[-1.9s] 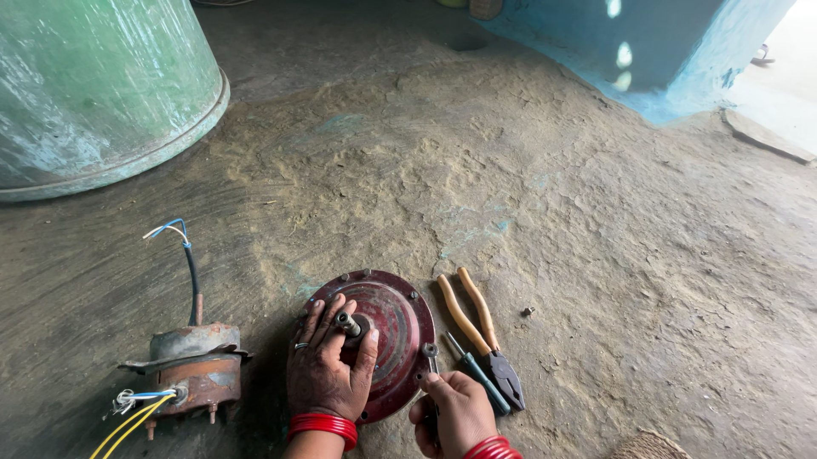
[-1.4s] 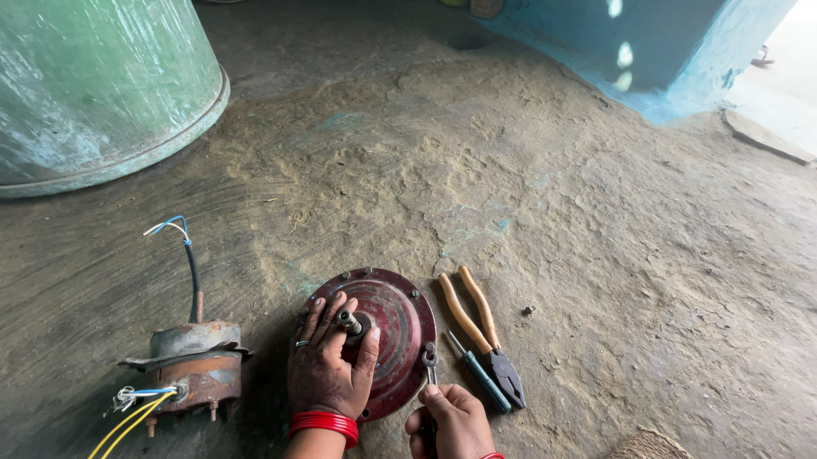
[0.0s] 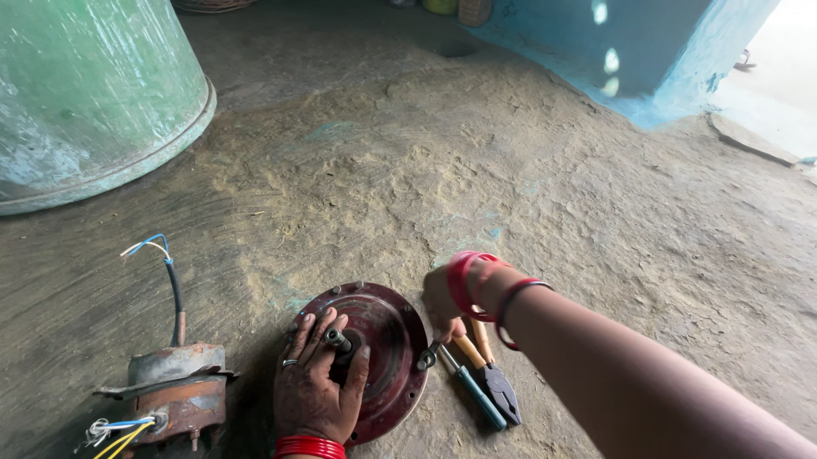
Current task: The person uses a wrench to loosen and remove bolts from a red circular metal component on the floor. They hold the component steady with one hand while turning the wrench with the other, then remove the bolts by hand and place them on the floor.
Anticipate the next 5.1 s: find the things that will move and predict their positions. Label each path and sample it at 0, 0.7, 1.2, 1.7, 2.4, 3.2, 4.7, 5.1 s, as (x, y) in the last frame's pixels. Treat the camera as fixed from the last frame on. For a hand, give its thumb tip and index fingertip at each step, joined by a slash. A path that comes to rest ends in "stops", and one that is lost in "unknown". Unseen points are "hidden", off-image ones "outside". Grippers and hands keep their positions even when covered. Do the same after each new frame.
metal wrench: (435, 348) (451, 331) (447, 377) (439, 382) (443, 350) (458, 362) (452, 368) (434, 355)
right hand: (443, 331)/(447, 334) (456, 330)/(465, 338) (461, 385)/(459, 391) (456, 396)/(452, 405) (454, 341)/(453, 347) (475, 373)/(470, 369) (461, 369)/(458, 365) (436, 342)/(434, 338)

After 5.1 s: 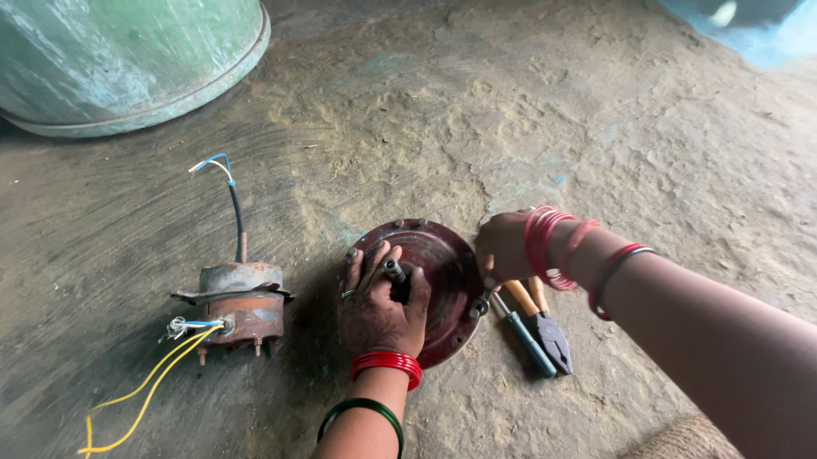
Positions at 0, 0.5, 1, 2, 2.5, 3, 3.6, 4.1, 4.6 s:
metal wrench: (485, 297) (512, 290) (486, 341) (496, 332) (486, 307) (490, 263) (489, 340) (489, 335) (494, 329)
right hand: (489, 284)/(486, 280) (521, 296)/(522, 297) (493, 351)/(491, 358) (502, 340)/(503, 346) (499, 292)/(498, 294) (500, 252)/(492, 258) (493, 349)/(492, 353) (496, 345)/(492, 345) (502, 334)/(502, 336)

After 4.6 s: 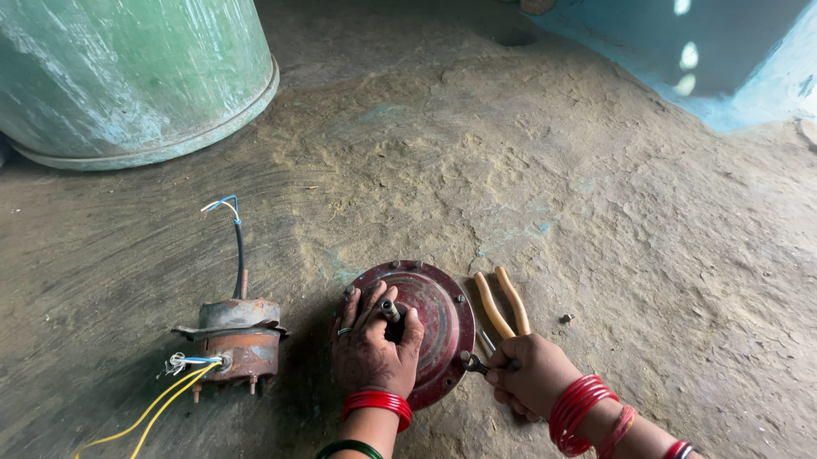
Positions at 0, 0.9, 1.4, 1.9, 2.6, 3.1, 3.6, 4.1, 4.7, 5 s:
metal wrench: (484, 370) (474, 313) (481, 378) (476, 370) (476, 346) (522, 319) (491, 399) (467, 391) (498, 365) (483, 333)
right hand: (492, 375)/(491, 377) (489, 314)/(486, 318) (484, 382)/(488, 394) (479, 377)/(483, 387) (485, 340)/(485, 336) (539, 326)/(529, 327) (495, 414)/(498, 429) (463, 405)/(464, 415) (519, 372)/(516, 378) (486, 317)/(481, 317)

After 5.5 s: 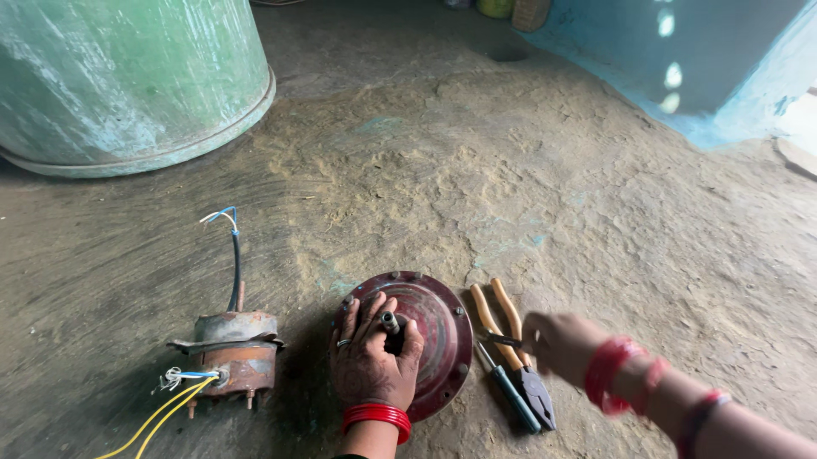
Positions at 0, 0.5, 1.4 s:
metal wrench: (509, 340) (468, 402) (497, 367)
right hand: (524, 344)/(526, 351) (474, 416)/(471, 425) (511, 366)/(512, 369)

